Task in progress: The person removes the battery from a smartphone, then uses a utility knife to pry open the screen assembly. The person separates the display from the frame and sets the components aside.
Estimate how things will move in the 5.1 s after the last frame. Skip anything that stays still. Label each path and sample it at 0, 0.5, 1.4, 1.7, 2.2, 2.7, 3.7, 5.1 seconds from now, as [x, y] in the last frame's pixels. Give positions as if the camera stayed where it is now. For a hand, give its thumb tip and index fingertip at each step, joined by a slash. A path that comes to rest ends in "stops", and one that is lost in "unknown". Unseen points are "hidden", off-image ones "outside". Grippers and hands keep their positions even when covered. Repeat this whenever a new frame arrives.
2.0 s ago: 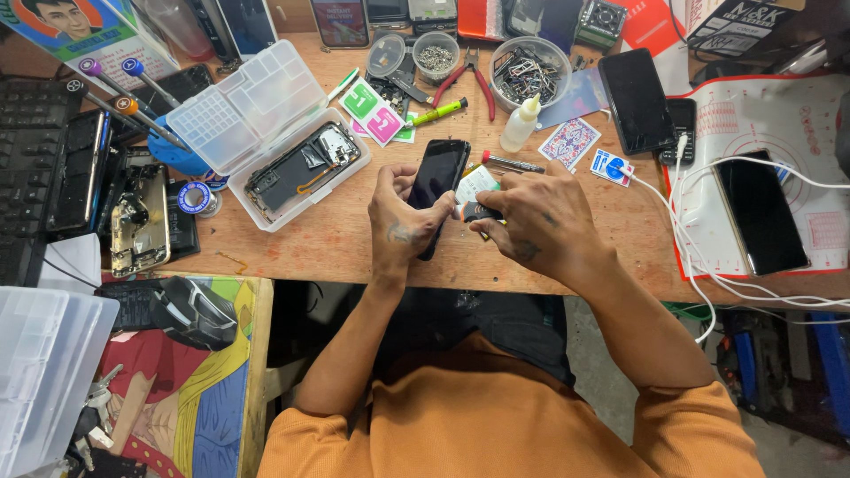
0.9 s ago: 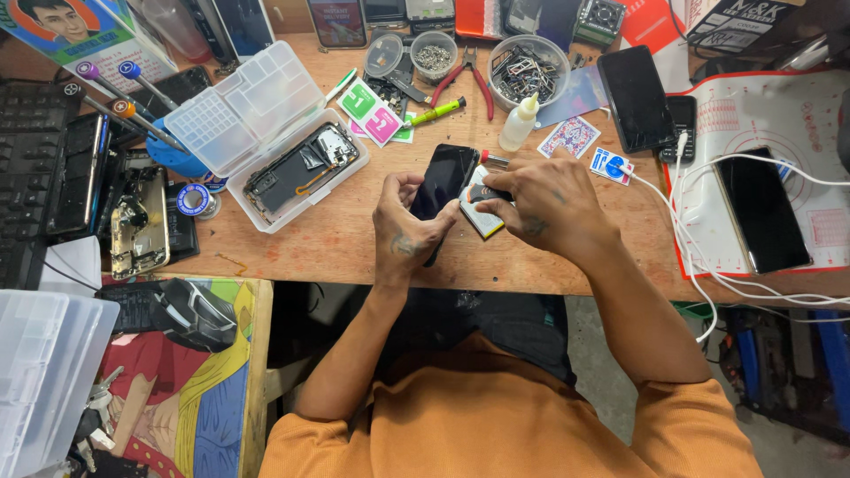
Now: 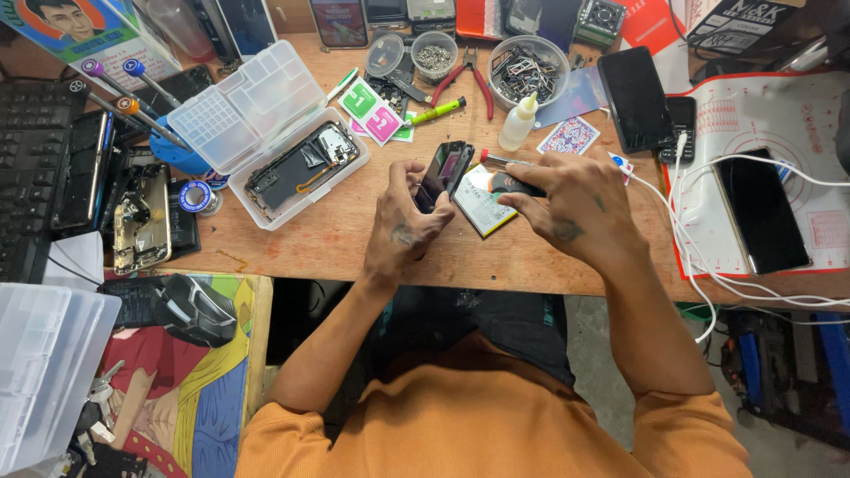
smartphone display panel with flex cable: [437, 187] [430, 185] [436, 188] [434, 186] [434, 184] [432, 185] [409, 190] [399, 216]
orange and black utility knife: [518, 187] [479, 208] [482, 209] [470, 228] [467, 237] [475, 236] [504, 218] [544, 204]
left hand: [449, 195]/[422, 167] [442, 186]/[406, 156] [450, 193]/[411, 162] [450, 190]/[412, 164] [451, 186]/[410, 163] [446, 177]/[412, 165] [410, 172]/[409, 179] [367, 207]/[391, 190]
right hand: [495, 201]/[501, 166] [465, 228]/[471, 197] [459, 229]/[461, 205] [460, 244]/[460, 220] [452, 254]/[454, 224] [460, 251]/[458, 222] [491, 237]/[493, 210] [469, 207]/[462, 181]

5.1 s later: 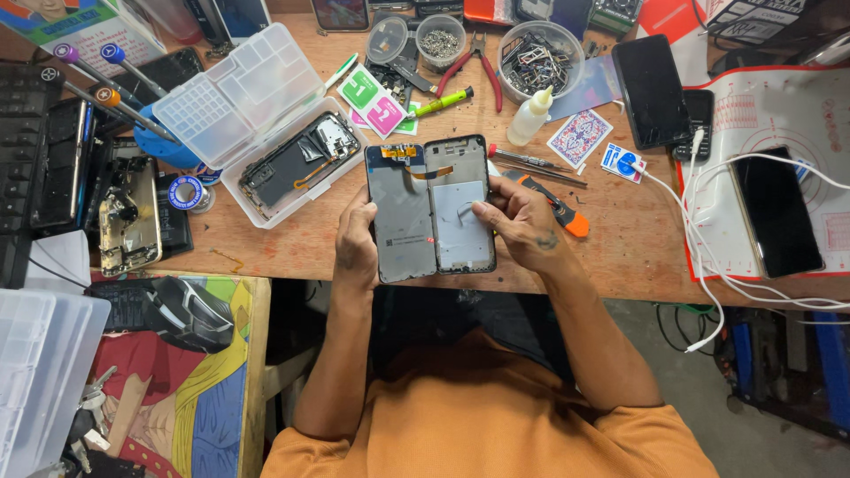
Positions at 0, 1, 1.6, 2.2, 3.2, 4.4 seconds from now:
black smartphone frame: [461, 204] [465, 193] [458, 173] [422, 164] [419, 213] [416, 215]
smartphone display panel with flex cable: [401, 214] [410, 210] [405, 207] [459, 223] [480, 206] [473, 202]
left hand: [368, 205]/[393, 186] [400, 194]/[411, 214] [392, 190]/[407, 194] [363, 256]/[392, 204] [378, 254]/[419, 226] [391, 221]/[425, 204]
right hand: [475, 207]/[467, 178] [486, 188]/[470, 190] [502, 178]/[484, 181] [500, 173]/[491, 149] [490, 229]/[476, 189] [480, 219]/[467, 188]

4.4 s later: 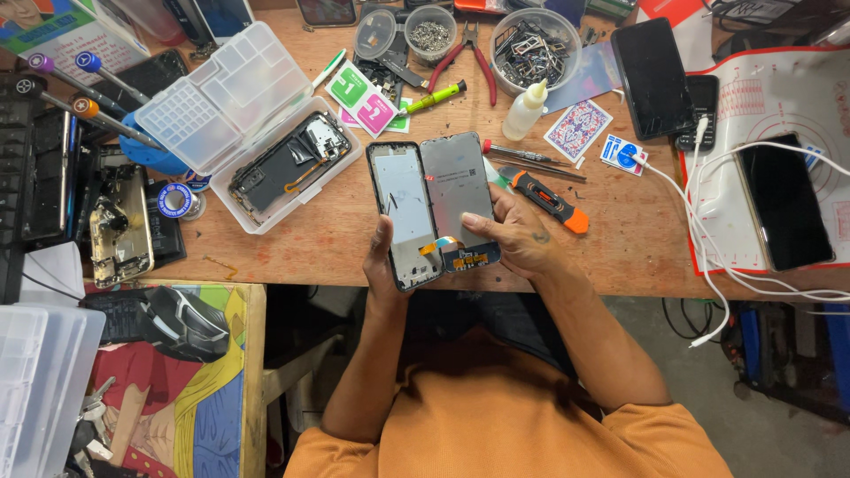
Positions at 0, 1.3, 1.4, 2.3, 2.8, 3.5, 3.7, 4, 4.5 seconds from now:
black smartphone frame: [404, 216] [422, 227] [424, 228] [405, 227] [405, 223] [411, 227] [408, 236] [412, 236] [409, 229]
left hand: [378, 223]/[413, 204] [421, 254]/[437, 202] [426, 255]/[437, 201] [374, 234]/[406, 210] [366, 225]/[413, 198] [380, 221]/[420, 204] [349, 197]/[400, 178] [358, 172]/[407, 155] [426, 212]/[409, 184]
right hand: [468, 219]/[455, 187] [469, 208]/[471, 190] [473, 200]/[472, 190] [490, 195]/[474, 191] [478, 212]/[471, 187] [464, 225]/[465, 185] stops

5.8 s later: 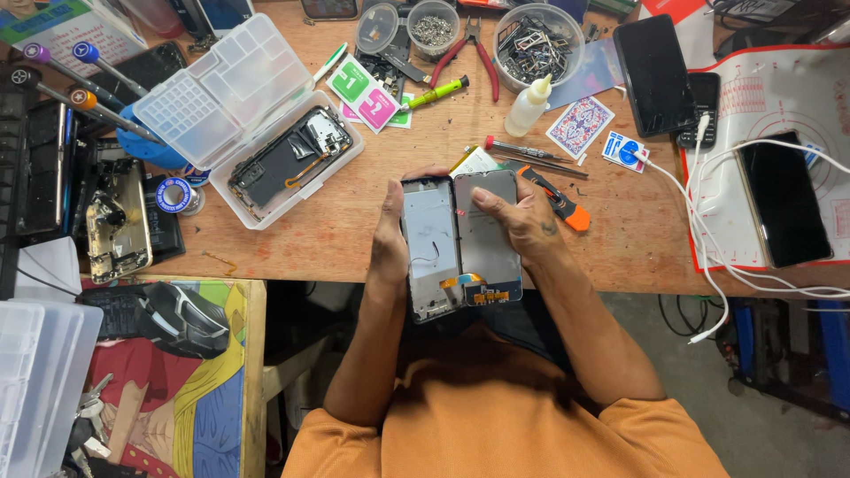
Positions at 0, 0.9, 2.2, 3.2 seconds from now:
black smartphone frame: [432, 247] [415, 231] [396, 228] [395, 215]
smartphone display panel with flex cable: [487, 238] [497, 218] [511, 205] [524, 187]
left hand: [390, 181]/[443, 174] [358, 171]/[414, 153] [338, 183]/[387, 148] [375, 223]/[378, 147]
right hand: [480, 195]/[480, 181] [497, 174]/[495, 166] [520, 159]/[521, 149] [551, 162]/[570, 140]

